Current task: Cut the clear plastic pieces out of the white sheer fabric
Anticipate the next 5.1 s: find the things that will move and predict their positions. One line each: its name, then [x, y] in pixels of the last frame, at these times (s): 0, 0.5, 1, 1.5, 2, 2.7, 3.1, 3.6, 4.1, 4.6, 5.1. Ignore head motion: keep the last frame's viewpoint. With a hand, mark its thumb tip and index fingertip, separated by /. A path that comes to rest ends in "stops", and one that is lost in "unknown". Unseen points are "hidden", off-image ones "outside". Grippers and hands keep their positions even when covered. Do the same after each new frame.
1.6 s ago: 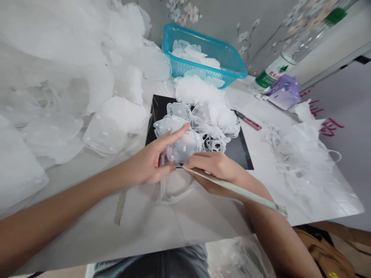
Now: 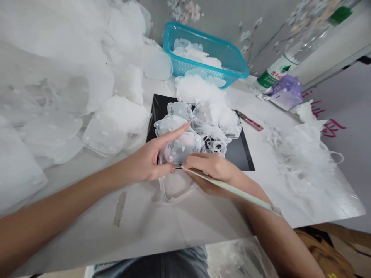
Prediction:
white craft knife: [231, 188] [241, 186] [244, 189] [279, 157] [247, 134] stops
clear plastic piece: [184, 148] [185, 147] [186, 147] [185, 146] [180, 143] [178, 144] [180, 142] [220, 119] [231, 118] [203, 135] [199, 132]
bunch of white fabric scraps: [214, 143] [214, 143] [214, 143] [214, 143] [214, 143] [214, 143] [214, 143] [204, 147] [201, 148] [199, 157] [193, 160]
left hand: [177, 166]/[188, 126] [177, 166]/[186, 126] [177, 167]/[186, 125] [182, 162]/[184, 118] [185, 151]/[181, 125] [188, 162]/[187, 127] [186, 159]/[184, 125] [174, 156]/[175, 135] [167, 162]/[158, 161] [186, 161]/[186, 152] [185, 152]/[180, 149]
right hand: [188, 170]/[190, 178] [191, 172]/[196, 179] [196, 171]/[201, 179] [213, 158]/[217, 161] [255, 128]/[247, 125] [191, 161]/[187, 157] [198, 149]/[193, 150] [235, 122]/[231, 127] [240, 119]/[242, 125] [213, 126]/[216, 133] [209, 142]/[205, 130]

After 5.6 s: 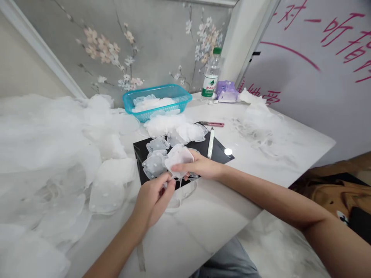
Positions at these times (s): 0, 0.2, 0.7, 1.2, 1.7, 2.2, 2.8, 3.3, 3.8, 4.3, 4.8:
white craft knife: [211, 143] [211, 143] [211, 143] [211, 143] [211, 143] [211, 143] [211, 143] [217, 138] [224, 135] [229, 133] [229, 133]
clear plastic piece: [179, 159] [182, 155] [205, 123] hidden hidden hidden hidden hidden hidden hidden hidden
bunch of white fabric scraps: [183, 184] [183, 183] [190, 169] [188, 177] [183, 167] [266, 104] hidden hidden hidden hidden hidden
small stack of clear plastic pieces: [155, 164] [155, 164] [155, 164] [155, 164] [155, 164] [154, 160] [154, 161] [159, 137] [153, 142] [152, 140] [158, 144]
left hand: [173, 179]/[167, 191] [174, 177]/[162, 191] [194, 203]/[193, 207] [177, 192]/[186, 186] [173, 180]/[170, 167] [163, 173]/[150, 158] [169, 174]/[154, 158] [178, 141]/[161, 126] [193, 144]/[189, 123] [194, 128]/[190, 115] [108, 194]/[90, 164]
right hand: [171, 170]/[171, 167] [172, 160]/[174, 164] [196, 125]/[195, 122] [185, 169]/[183, 159] [189, 167]/[184, 170] [291, 111]/[280, 94] [216, 136]/[224, 138] [213, 136]/[215, 141] [222, 128]/[223, 130] [205, 134]/[206, 138] [205, 138]/[208, 143]

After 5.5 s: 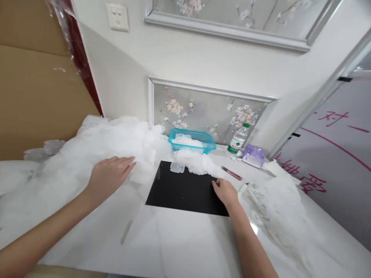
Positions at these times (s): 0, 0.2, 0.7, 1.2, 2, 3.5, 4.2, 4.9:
sheer fabric sheet with eight plastic pieces: [139, 164] [144, 170] [168, 185] [174, 183] [186, 198] stops
left hand: [134, 163]/[134, 161] [143, 148]/[144, 144] [178, 213]/[184, 184] [134, 195]/[141, 191] [158, 178]/[155, 167] [160, 164]/[161, 167] [162, 199]/[170, 182] [163, 198]/[166, 178]
right hand: [214, 181]/[216, 188] [208, 177]/[209, 182] [188, 184]/[186, 186] [212, 170]/[211, 172] [230, 183]/[233, 181] [219, 176]/[220, 178] [241, 187]/[249, 186] [246, 191]/[246, 176]

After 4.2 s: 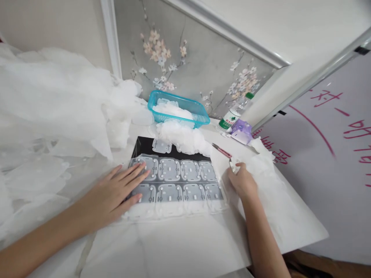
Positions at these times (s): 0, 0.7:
left hand: [140, 196]/[151, 172] [141, 195]/[144, 165]
right hand: [231, 168]/[237, 166] [236, 172]/[237, 156]

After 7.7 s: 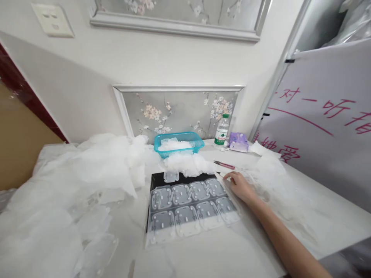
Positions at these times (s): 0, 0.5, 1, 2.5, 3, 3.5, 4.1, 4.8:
white craft knife: [223, 178] [223, 178] [229, 181] hidden hidden [187, 176] [177, 194] [183, 186]

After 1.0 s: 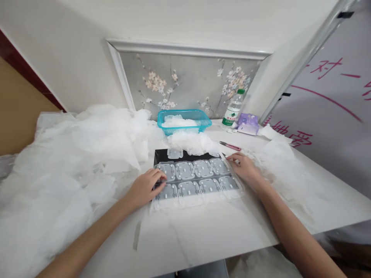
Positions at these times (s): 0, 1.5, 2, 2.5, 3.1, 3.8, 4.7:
white craft knife: [231, 161] hidden hidden [194, 148] [178, 168] [184, 161] [186, 160]
left hand: [165, 182]/[166, 182] [159, 179]/[161, 180] [159, 179]/[161, 179] [159, 180]/[161, 180] [163, 188]/[164, 174] [164, 193]/[164, 173] [163, 193]/[164, 173]

